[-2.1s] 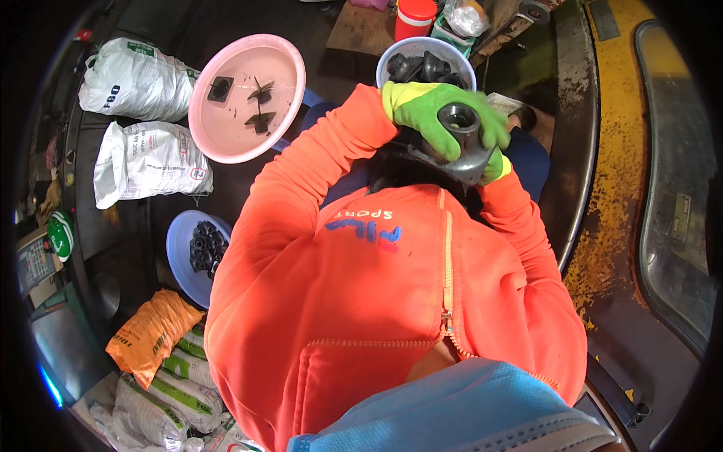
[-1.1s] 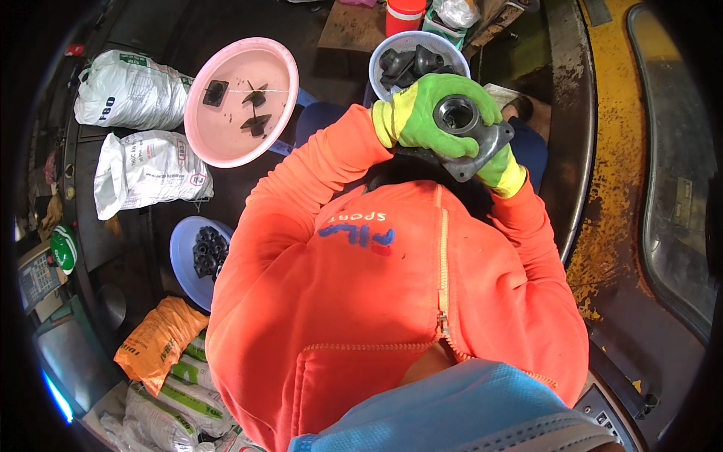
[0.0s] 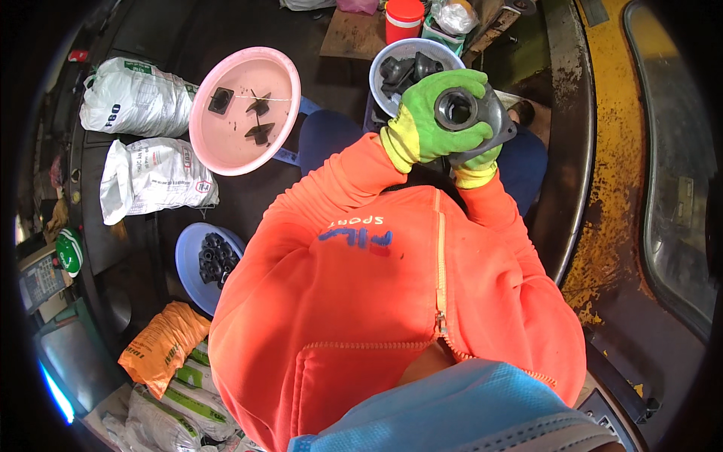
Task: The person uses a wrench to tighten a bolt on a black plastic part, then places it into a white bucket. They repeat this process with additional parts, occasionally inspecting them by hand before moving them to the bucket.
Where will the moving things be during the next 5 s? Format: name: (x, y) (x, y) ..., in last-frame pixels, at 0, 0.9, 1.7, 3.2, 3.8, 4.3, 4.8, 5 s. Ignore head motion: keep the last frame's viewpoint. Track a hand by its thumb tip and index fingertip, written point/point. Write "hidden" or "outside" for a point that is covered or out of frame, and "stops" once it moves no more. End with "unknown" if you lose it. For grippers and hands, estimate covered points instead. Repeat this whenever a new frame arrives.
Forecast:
black plastic horn-shaped part: (465, 116) (407, 85) (412, 111) (415, 83) (425, 86) (440, 104) (410, 96) (417, 100)
dark-handled trimming knife: hidden (463, 134) (466, 102) (442, 109) (459, 149) (457, 125) (454, 104) (453, 96)
left hand: (483, 137)/(477, 94) (401, 69)/(447, 66) (395, 71)/(433, 77) (410, 91)/(425, 42) (424, 109)/(432, 51) (444, 139)/(428, 54) (400, 74)/(431, 63) (404, 80)/(432, 65)
right hand: (456, 119)/(461, 86) (475, 109)/(442, 119) (478, 108)/(469, 91) (444, 115)/(436, 102) (453, 119)/(432, 128) (462, 95)/(446, 98) (476, 94)/(468, 80) (459, 105)/(452, 86)

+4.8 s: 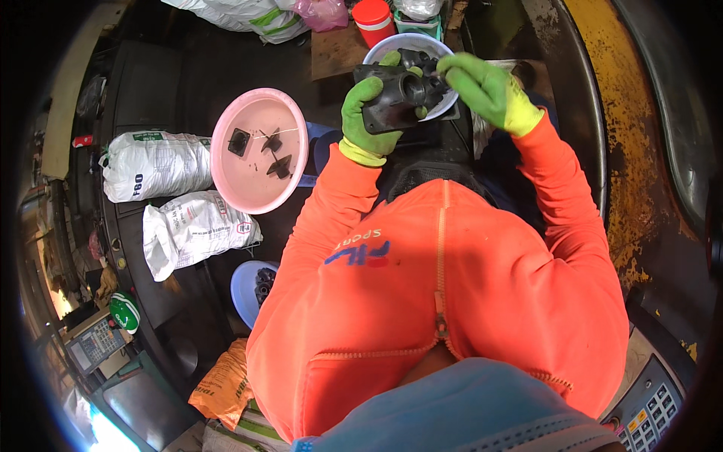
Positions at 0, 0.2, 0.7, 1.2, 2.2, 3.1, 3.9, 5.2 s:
black plastic horn-shaped part: (391, 98) (398, 100) (388, 90) (385, 80) (361, 71) (304, 109) hidden hidden
dark-handled trimming knife: (434, 91) (431, 84) (428, 92) (446, 93) (478, 97) (452, 109) (461, 99) (468, 84)
left hand: (371, 81)/(401, 59) (376, 86)/(402, 60) (372, 97)/(388, 53) (385, 104)/(378, 38) (325, 65)/(344, 37) (267, 117)/(295, 67) (302, 285)/(308, 278) (439, 98)/(430, 79)
right hand: (451, 74)/(440, 63) (440, 90)/(426, 75) (432, 104)/(425, 88) (430, 102)/(420, 87) (481, 50)/(459, 48) (441, 81)/(432, 82) (435, 72)/(428, 76) (466, 74)/(459, 59)

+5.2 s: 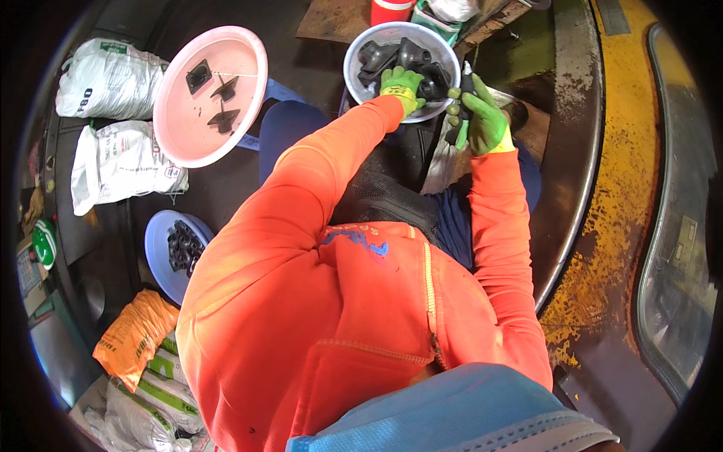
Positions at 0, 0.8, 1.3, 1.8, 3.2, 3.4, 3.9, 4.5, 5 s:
black plastic horn-shaped part: hidden (452, 93) (440, 110) (447, 89) (446, 98) (447, 104) (434, 122) (445, 98) (437, 117)
left hand: (422, 104)/(422, 81) (471, 106)/(454, 70) (453, 126)/(465, 104) (457, 117)/(462, 63) (465, 114)/(458, 74) (460, 119)/(466, 82) (443, 139)/(461, 118) (462, 111)/(456, 75) (444, 137)/(462, 113)
right hand: (469, 95)/(467, 75) (444, 94)/(445, 74) (418, 123)/(422, 85) (426, 97)/(439, 69) (426, 104)/(438, 83) (421, 107)/(432, 80) (411, 138)/(412, 98) (428, 103)/(430, 83) (416, 138)/(417, 99)

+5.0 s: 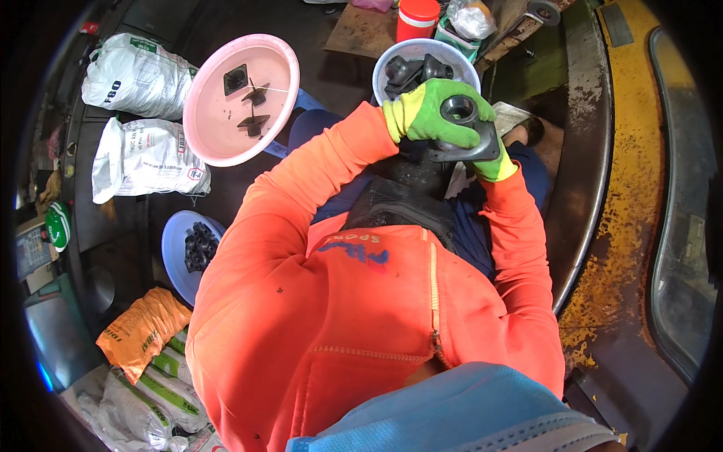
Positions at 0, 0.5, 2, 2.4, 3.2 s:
black plastic horn-shaped part: (462, 123) (474, 100) (403, 51) (408, 63) (462, 88)
dark-handled trimming knife: hidden hidden (464, 125) (482, 128) (482, 141)
left hand: (468, 141)/(485, 120) (478, 126)/(488, 81) (449, 81)/(445, 63) (432, 90)/(437, 69) (442, 99)/(432, 55)
right hand: (441, 145)/(442, 109) (453, 114)/(466, 83) (475, 100)/(450, 106) (497, 97)/(477, 93) (487, 97)/(478, 91)

